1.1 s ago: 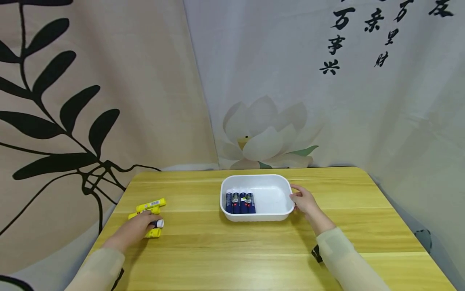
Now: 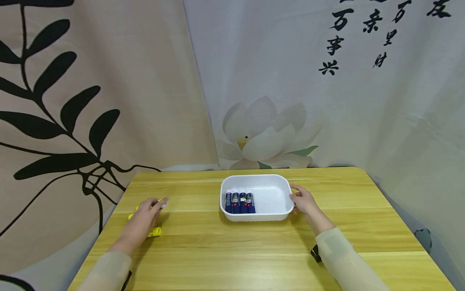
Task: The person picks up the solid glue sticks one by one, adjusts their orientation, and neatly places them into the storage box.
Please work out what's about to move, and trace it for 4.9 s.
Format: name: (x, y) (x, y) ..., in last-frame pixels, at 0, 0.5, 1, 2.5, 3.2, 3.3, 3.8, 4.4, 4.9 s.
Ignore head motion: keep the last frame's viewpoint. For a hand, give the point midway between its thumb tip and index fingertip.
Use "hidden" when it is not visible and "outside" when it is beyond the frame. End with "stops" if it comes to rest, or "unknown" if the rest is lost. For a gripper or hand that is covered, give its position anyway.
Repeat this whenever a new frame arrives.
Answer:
dark blue glue stick with white end: (161, 207) (170, 202) (190, 197) (259, 198) (259, 202) stops
left hand: (160, 205) (163, 189) (184, 188) (257, 191) (255, 199) (255, 198) (245, 185) (192, 213) (152, 230)

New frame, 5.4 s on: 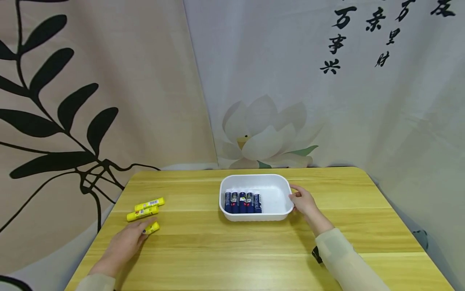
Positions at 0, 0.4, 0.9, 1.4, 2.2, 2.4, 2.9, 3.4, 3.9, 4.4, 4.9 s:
yellow glue stick: (150, 230) (153, 220) (164, 215) (194, 196) (241, 190) (252, 191) (267, 195) (266, 200) stops
left hand: (149, 226) (152, 217) (162, 205) (189, 188) (237, 180) (249, 182) (265, 189) (263, 197) (262, 197) (245, 183) (191, 196)

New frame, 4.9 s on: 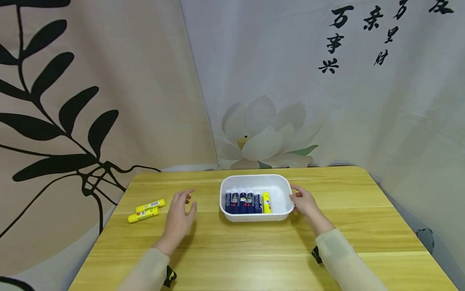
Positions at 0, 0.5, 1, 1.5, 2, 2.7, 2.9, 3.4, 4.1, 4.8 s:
yellow glue stick: (144, 214) (151, 213) (152, 216) (153, 210) (161, 209) (185, 198) (196, 193) (224, 184) (268, 195) (277, 195)
left hand: (192, 197) (152, 209) (149, 214) (150, 208) (158, 200) (180, 188) (189, 183) (219, 176) (266, 184) (274, 192)

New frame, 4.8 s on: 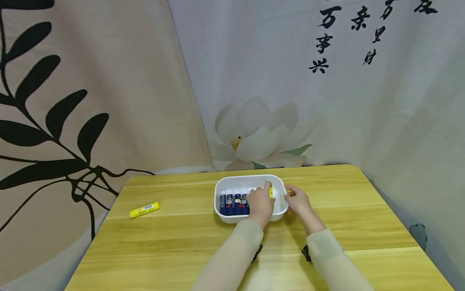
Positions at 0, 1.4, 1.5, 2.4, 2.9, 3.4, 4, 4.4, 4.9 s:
yellow glue stick: (145, 210) (145, 210) (145, 210) (150, 207) (151, 208) (155, 202) (172, 201) (191, 192) (213, 187)
left hand: (269, 192) (230, 186) (217, 186) (149, 203) (143, 205) (155, 197) (168, 192) (186, 184) (209, 179)

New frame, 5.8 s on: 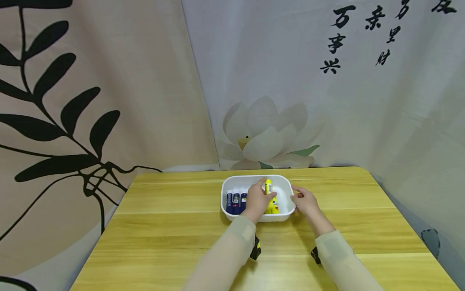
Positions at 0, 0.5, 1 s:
yellow glue stick: (270, 193) (277, 199) (282, 201)
left hand: (266, 185) (274, 190) (270, 187)

